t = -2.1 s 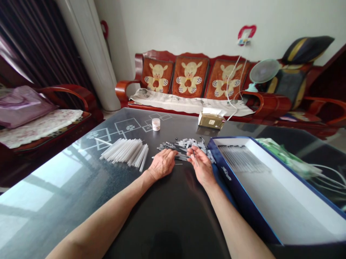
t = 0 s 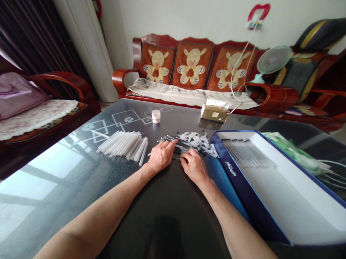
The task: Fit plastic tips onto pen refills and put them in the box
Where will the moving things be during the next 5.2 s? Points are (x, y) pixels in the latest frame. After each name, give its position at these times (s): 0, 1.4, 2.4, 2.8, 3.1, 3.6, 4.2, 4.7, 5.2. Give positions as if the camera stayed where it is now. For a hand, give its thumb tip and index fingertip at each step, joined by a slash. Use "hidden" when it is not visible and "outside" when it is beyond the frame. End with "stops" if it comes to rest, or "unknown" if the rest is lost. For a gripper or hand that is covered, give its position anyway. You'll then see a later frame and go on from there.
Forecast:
translucent white pen barrel: (159, 152) (158, 152) (160, 151) (159, 152) (160, 152) (160, 152) (166, 152) stops
left hand: (173, 148)/(177, 141) (174, 148)/(174, 144) (174, 148)/(175, 145) (174, 148)/(176, 145) (174, 148)/(176, 145) (175, 148)/(176, 146) (180, 154)/(182, 151) (180, 155)/(183, 152) (180, 155)/(182, 155)
right hand: (182, 158)/(180, 158) (200, 146)/(200, 145) (197, 142)/(192, 138) (201, 149)/(198, 148) (206, 154)/(202, 154) (202, 154)/(200, 153) (186, 153)/(185, 151) (184, 154)/(183, 152) (184, 155)/(182, 153)

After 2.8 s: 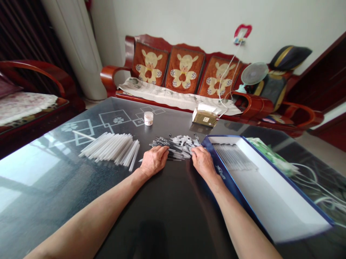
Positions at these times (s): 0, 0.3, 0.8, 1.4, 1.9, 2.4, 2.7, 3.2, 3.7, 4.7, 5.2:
translucent white pen barrel: (152, 155) (152, 155) (152, 156) (159, 156) (160, 156) (159, 156) (160, 155) (160, 155) (160, 155) (160, 157) (164, 153)
left hand: (167, 152)/(169, 149) (167, 152)/(169, 149) (168, 152)/(169, 149) (173, 158)/(175, 155) (173, 159)/(176, 155) (173, 159)/(175, 159) (173, 158)/(173, 158) (173, 158)/(173, 158) (174, 160)/(174, 160) (175, 161)/(173, 163) (176, 158)/(176, 153)
right hand: (194, 153)/(190, 151) (198, 157)/(194, 157) (194, 158)/(192, 157) (179, 157)/(178, 154) (177, 158)/(176, 156) (177, 159)/(175, 156) (176, 157)/(175, 156) (177, 157)/(176, 157) (179, 156)/(176, 160) (178, 157)/(177, 167) (181, 153)/(177, 163)

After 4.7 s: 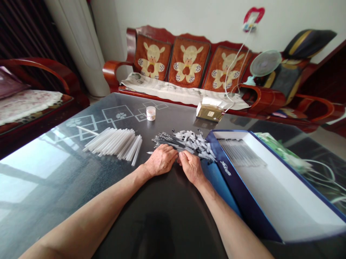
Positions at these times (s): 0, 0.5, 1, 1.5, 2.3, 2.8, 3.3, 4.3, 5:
translucent white pen barrel: (163, 153) (166, 148) (167, 142) (160, 143) (167, 149) (168, 152) (169, 150) (172, 151) (175, 152)
translucent pen cap: hidden hidden hidden hidden hidden (201, 149) (189, 146) (183, 151) (180, 153)
left hand: (177, 156)/(176, 158) (178, 153)/(179, 148) (170, 140)/(168, 138) (165, 140)/(162, 131) (176, 153)/(179, 145) (177, 155)/(180, 149) (177, 155)/(180, 149) (176, 156)/(174, 158) (173, 155)/(173, 158)
right hand: (181, 152)/(180, 162) (184, 148)/(179, 158) (177, 155)/(173, 161) (173, 156)/(170, 162) (199, 147)/(194, 147) (200, 157)/(198, 154) (191, 147)/(191, 143) (183, 152)/(184, 148) (181, 153)/(182, 151)

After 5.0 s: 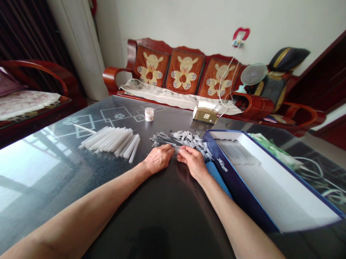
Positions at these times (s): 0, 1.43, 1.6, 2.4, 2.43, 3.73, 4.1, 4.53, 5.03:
translucent white pen barrel: (173, 150) (229, 154) hidden hidden hidden hidden hidden hidden hidden
translucent white pen barrel: (135, 150) (135, 150) (135, 150) (134, 152) (134, 152) (154, 144) (150, 145) (147, 145) (155, 143)
left hand: (171, 152)/(171, 156) (169, 147)/(177, 139) (169, 147)/(174, 141) (133, 147)/(139, 148) (130, 149)/(138, 149) (167, 143)/(169, 141) (165, 137)/(165, 134) (163, 138)/(163, 137) (170, 145)/(171, 142)
right hand: (179, 149)/(180, 148) (221, 159)/(224, 161) (223, 156)/(226, 161) (201, 155)/(196, 152) (201, 154)/(197, 152) (177, 151)/(175, 153) (181, 146)/(180, 146) (189, 144)/(183, 139) (192, 144)/(186, 140)

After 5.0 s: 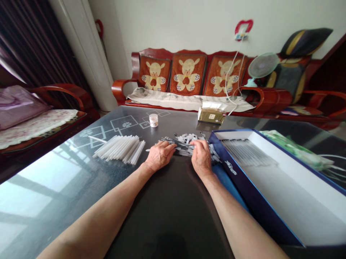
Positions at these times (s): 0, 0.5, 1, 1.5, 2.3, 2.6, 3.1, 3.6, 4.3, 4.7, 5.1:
left hand: (174, 150)/(175, 147) (177, 150)/(178, 147) (170, 147)/(175, 139) (167, 144)/(170, 140) (171, 149)/(175, 143) (175, 151)/(178, 145) (175, 152)/(178, 148) (176, 152)/(179, 148) (176, 153)/(179, 151) (176, 153)/(179, 151) (176, 152)/(176, 154)
right hand: (196, 147)/(190, 144) (185, 148)/(182, 144) (188, 148)/(185, 140) (184, 152)/(181, 149) (203, 154)/(201, 155) (200, 160)/(199, 161) (208, 160)/(206, 159) (196, 149)/(194, 147) (180, 150)/(180, 147) (179, 150)/(178, 148) (178, 150)/(177, 149)

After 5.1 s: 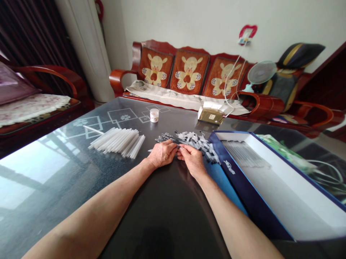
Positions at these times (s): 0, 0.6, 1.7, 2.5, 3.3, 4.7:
translucent white pen barrel: (163, 149) (165, 147) (169, 140) (166, 141) (169, 146) (177, 147)
translucent pen cap: hidden hidden hidden (199, 146) (192, 144) (182, 148)
left hand: (177, 148)/(177, 150) (179, 150)/(180, 148) (174, 140)/(170, 149) (174, 141)/(176, 137) (178, 147)/(180, 144) (178, 150)/(174, 155)
right hand: (180, 147)/(178, 146) (181, 145)/(181, 149) (184, 143)/(180, 150) (195, 144)/(194, 146) (193, 144)/(193, 143) (183, 146)/(182, 146)

